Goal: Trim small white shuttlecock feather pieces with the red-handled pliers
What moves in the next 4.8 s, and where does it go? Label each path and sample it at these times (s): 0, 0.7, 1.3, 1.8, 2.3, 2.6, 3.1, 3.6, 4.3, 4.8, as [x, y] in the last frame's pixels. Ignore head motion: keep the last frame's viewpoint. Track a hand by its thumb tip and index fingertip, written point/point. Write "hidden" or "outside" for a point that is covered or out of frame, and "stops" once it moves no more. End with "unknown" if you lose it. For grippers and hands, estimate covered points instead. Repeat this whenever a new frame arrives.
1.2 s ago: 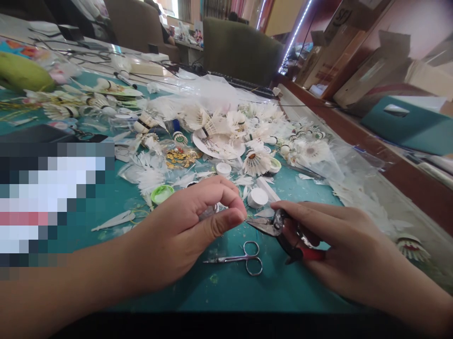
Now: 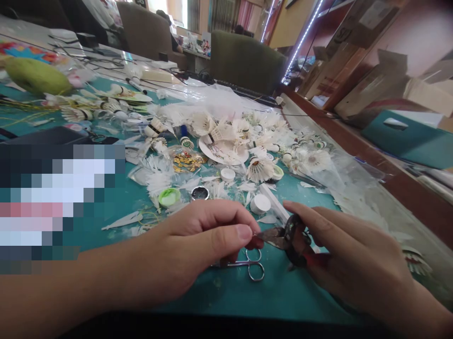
red-handled pliers: [292, 241] [292, 245] [290, 245] [290, 250] [291, 246] [290, 247] [289, 247] [289, 246] [288, 249] [287, 249]
left hand: [262, 231]/[247, 257] [265, 244]/[252, 256] [258, 247]/[247, 254] [265, 259]/[246, 256] [261, 254]/[239, 254] [259, 251]/[240, 258] [253, 244]/[250, 248] [254, 245]/[246, 250] [254, 247]/[242, 251] [257, 252]/[244, 254]
right hand: [305, 229]/[283, 207] [304, 231]/[281, 209] [299, 234]/[278, 215] [291, 244]/[273, 218] [294, 240]/[277, 218] [295, 239]/[276, 219] [299, 234]/[278, 218] [303, 234]/[278, 217] [293, 238]/[274, 217] [292, 240]/[274, 216]

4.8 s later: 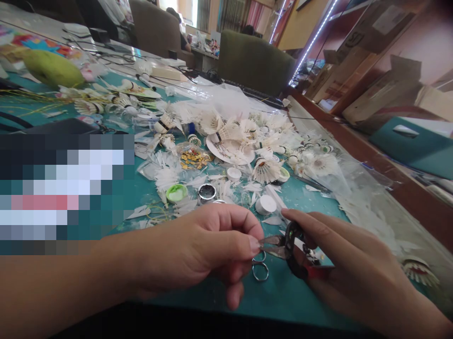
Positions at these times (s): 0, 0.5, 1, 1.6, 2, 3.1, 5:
left hand: [266, 251]/[253, 252] [270, 246]/[251, 248] [266, 247]/[249, 249] [261, 245]/[249, 250] [262, 246]/[249, 252] [260, 234]/[252, 240] [217, 236]/[221, 250]
right hand: [298, 242]/[282, 216] [296, 244]/[279, 218] [297, 245]/[279, 221] [302, 240]/[281, 217] [302, 242]/[281, 219] [304, 238]/[282, 220] [324, 239]/[293, 220]

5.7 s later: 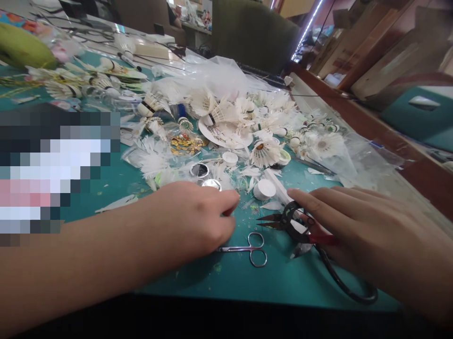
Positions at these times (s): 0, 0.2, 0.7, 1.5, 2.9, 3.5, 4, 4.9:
left hand: [211, 217]/[216, 228] [215, 222]/[216, 234] [240, 210]/[237, 222] [243, 199]/[244, 219] [237, 210]/[263, 200] [232, 213]/[256, 211] [245, 209]/[254, 209] [248, 214]/[256, 207]
right hand: [312, 219]/[292, 197] [317, 215]/[292, 197] [312, 219]/[294, 194] [302, 214]/[291, 188] [310, 232]/[277, 215] [307, 234]/[278, 209] [312, 210]/[296, 186] [303, 226]/[283, 202]

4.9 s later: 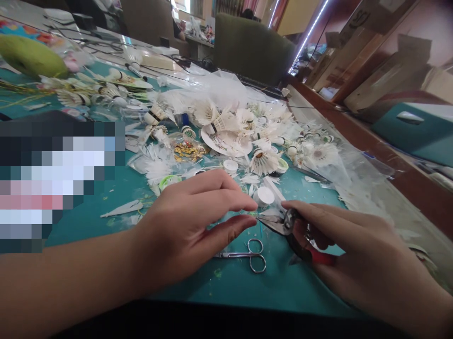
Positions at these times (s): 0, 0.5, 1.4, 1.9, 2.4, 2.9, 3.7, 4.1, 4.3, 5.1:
red-handled pliers: [294, 233] [297, 244] [297, 244] [297, 243] [298, 245] [296, 243] [284, 239] [282, 241] [282, 241] [285, 239]
left hand: [250, 221]/[256, 214] [250, 228]/[268, 226] [251, 229]/[269, 225] [253, 227]/[265, 220] [249, 233]/[262, 231] [245, 229]/[256, 229] [228, 233]/[226, 249] [228, 236]/[222, 250] [230, 239]/[225, 252] [235, 236]/[234, 249]
right hand: [301, 233]/[282, 210] [296, 247]/[271, 230] [300, 253]/[271, 228] [300, 253]/[271, 224] [297, 253]/[270, 224] [298, 246]/[275, 222] [291, 233]/[276, 209] [296, 237]/[277, 211] [295, 235]/[278, 209] [293, 234]/[277, 211]

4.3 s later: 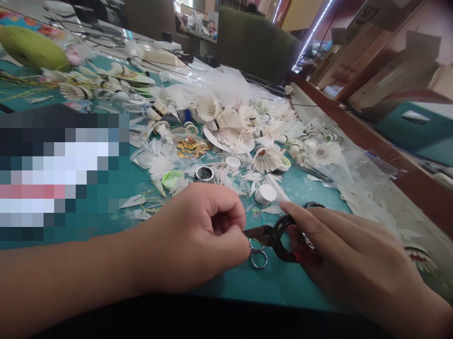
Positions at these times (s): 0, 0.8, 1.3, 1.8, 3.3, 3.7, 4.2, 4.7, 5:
red-handled pliers: [284, 237] [287, 235] [309, 207] [318, 193] [310, 204] [307, 205] [306, 206] [298, 212] [297, 218]
left hand: [233, 234]/[228, 246] [238, 231]/[237, 243] [240, 231]/[235, 265] [247, 228]/[254, 234] [293, 174]/[263, 195] [300, 179]/[265, 197] [299, 184]/[265, 198] [293, 186]/[271, 204] [284, 199]/[276, 217]
right hand: [297, 231]/[281, 206] [295, 230]/[280, 208] [317, 205]/[300, 190] [322, 202]/[311, 191] [316, 201]/[303, 182] [315, 203]/[302, 185] [311, 203]/[299, 186] [306, 207]/[296, 190] [307, 209]/[288, 195]

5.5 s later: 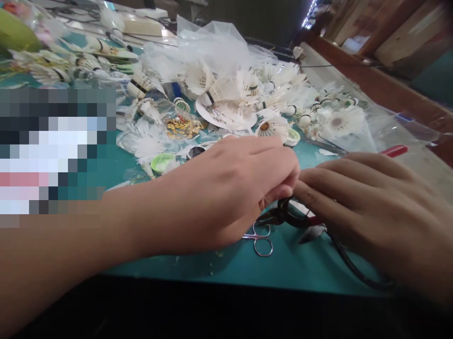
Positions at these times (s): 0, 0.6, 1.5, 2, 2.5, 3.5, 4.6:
red-handled pliers: [290, 213] [288, 211] [290, 212] [302, 203] [330, 186] [327, 185] [321, 192]
left hand: [284, 187]/[277, 207] [283, 180]/[276, 199] [290, 184]/[275, 203] [283, 169]/[278, 186] [289, 153]/[280, 180] [273, 152]/[272, 169] [281, 147]/[270, 177]
right hand: [312, 205]/[280, 192] [305, 203]/[276, 189] [308, 198]/[285, 189] [332, 192]/[300, 174] [353, 170]/[335, 154] [359, 177]/[328, 157] [355, 187]/[321, 171]

